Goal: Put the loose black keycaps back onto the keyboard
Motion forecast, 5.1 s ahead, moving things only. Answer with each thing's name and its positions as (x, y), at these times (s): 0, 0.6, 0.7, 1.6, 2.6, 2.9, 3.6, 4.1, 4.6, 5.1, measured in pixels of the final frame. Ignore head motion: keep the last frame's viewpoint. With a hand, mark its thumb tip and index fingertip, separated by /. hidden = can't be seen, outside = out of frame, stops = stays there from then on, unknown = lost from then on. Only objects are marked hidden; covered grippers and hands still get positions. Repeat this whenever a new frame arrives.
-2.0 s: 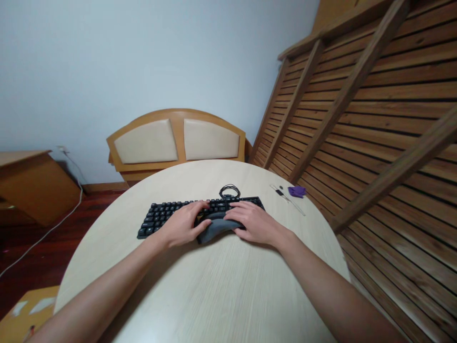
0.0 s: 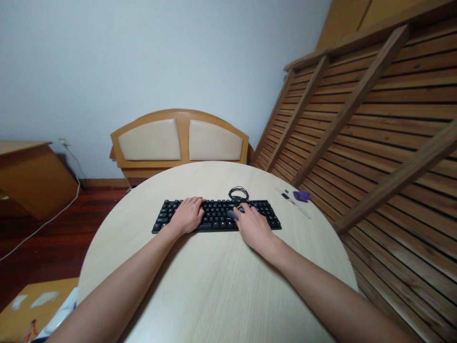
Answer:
black keyboard: (216, 215) (216, 215) (216, 215) (216, 215) (216, 215) (216, 215) (216, 215) (216, 215) (218, 219) (236, 209)
gray cleaning cloth: (236, 212) (261, 202) (261, 204) (268, 202) (266, 200) (269, 209) (302, 202) (306, 209) (318, 219) (318, 219)
left hand: (202, 208)/(206, 203) (215, 221)/(215, 203) (217, 225)/(215, 204) (217, 227)/(214, 204) (218, 227)/(213, 204) (218, 227)/(214, 204) (218, 227)/(214, 204) (218, 227)/(215, 204) (213, 235)/(215, 206) (213, 220)/(211, 203)
right hand: (238, 219)/(234, 211) (260, 206)/(256, 200) (261, 209)/(256, 203) (266, 204)/(263, 200) (264, 205)/(262, 200) (265, 214)/(263, 208) (299, 206)/(299, 198) (295, 207)/(307, 201) (246, 242)/(239, 205) (242, 228)/(254, 207)

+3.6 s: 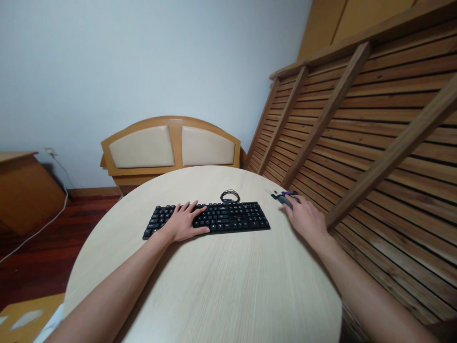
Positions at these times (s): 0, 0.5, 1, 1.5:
black keyboard: (206, 219) (206, 219) (209, 221) (227, 211)
gray cleaning cloth: (287, 201) (292, 208) (302, 216) (302, 216)
left hand: (210, 230)/(206, 208) (210, 230)/(207, 208) (205, 238)/(207, 210) (205, 223)/(203, 206)
right hand: (286, 205)/(286, 197) (284, 206)/(294, 201) (237, 242)/(230, 208) (233, 229)/(245, 208)

